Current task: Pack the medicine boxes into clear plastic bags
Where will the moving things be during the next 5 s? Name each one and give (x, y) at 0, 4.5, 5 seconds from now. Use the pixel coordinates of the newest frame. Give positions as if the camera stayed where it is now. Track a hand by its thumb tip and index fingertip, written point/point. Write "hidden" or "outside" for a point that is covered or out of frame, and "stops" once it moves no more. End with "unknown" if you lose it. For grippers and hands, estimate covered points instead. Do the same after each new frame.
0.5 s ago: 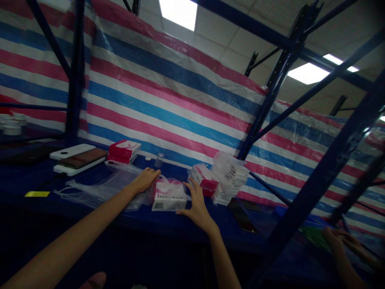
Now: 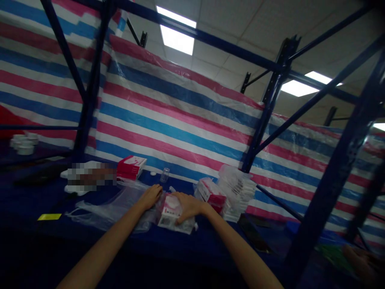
bagged bundle of red and white medicine boxes: (176, 214) (215, 186) (215, 186)
clear plastic bag: (126, 204) (172, 212) (171, 204)
left hand: (160, 193)/(162, 195) (192, 212)/(192, 209) (160, 203)/(168, 196)

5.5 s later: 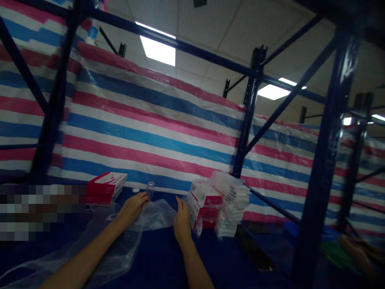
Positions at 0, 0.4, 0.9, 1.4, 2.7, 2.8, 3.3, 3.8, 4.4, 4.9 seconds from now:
clear plastic bag: (156, 215) (156, 201) (156, 211) (159, 213) (155, 211) (156, 208) (156, 211) (165, 209) (160, 213) (161, 212)
left hand: (150, 201)/(150, 203) (144, 202)/(146, 202) (144, 204)/(151, 203) (148, 202)/(150, 201) (153, 199)/(148, 206) (149, 196)/(147, 204) (151, 197)/(142, 210) (156, 210)/(158, 203) (145, 200)/(148, 194) (151, 210)/(153, 211)
right hand: (181, 214)/(177, 196) (182, 207)/(179, 198) (181, 219)/(177, 197) (181, 218)/(174, 201) (175, 209)/(171, 205) (174, 208)/(173, 204) (174, 207)/(172, 218) (180, 208)/(180, 201) (170, 211)/(171, 211) (169, 217)/(171, 202)

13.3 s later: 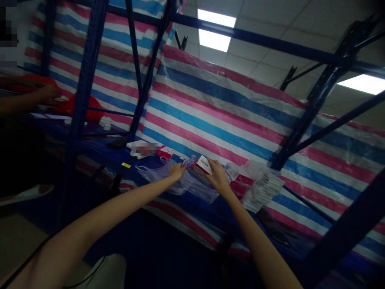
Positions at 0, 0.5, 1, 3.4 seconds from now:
clear plastic bag: (199, 185) (192, 182) (186, 180) (204, 192)
stack of red and white medicine boxes: (202, 168) (195, 173) (189, 174) (203, 186)
left hand: (187, 167)/(185, 169) (185, 163)/(188, 161) (184, 163)/(188, 163) (202, 184)/(205, 178)
right hand: (208, 173)/(206, 159) (202, 180)/(198, 167) (198, 179)/(192, 167) (202, 183)/(201, 177)

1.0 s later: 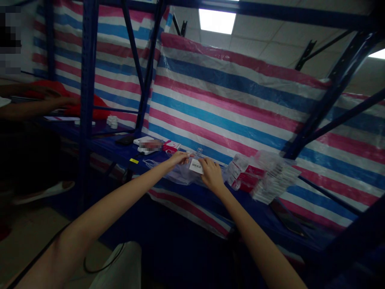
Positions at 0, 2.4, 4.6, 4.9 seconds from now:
clear plastic bag: (194, 173) (213, 183) (215, 173) (215, 173)
stack of red and white medicine boxes: (196, 166) (211, 177) stops
left hand: (191, 155)/(195, 155) (211, 175)/(213, 170) (222, 154)/(231, 150) (214, 153)/(216, 155)
right hand: (206, 171)/(199, 159) (210, 174)/(209, 169) (220, 152)/(213, 152) (221, 155)/(216, 154)

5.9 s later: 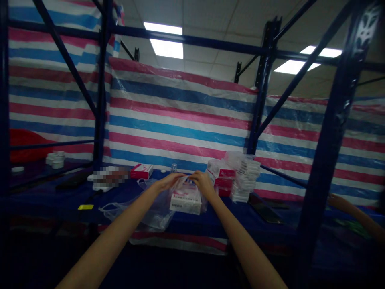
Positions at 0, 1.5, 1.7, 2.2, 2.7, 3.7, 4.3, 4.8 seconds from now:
clear plastic bag: (187, 195) (185, 196) (185, 195) (194, 161) (205, 162) (222, 163) stops
stack of red and white medicine boxes: (186, 200) (185, 197) (184, 195) (190, 158) (203, 160) (223, 165) stops
clear plastic bag: (147, 209) (147, 209) (147, 209) (147, 209) (147, 209) (162, 199) (176, 194) (174, 195)
right hand: (191, 181)/(187, 180) (184, 204)/(180, 177) (182, 204)/(173, 181) (186, 166)/(192, 148) unknown

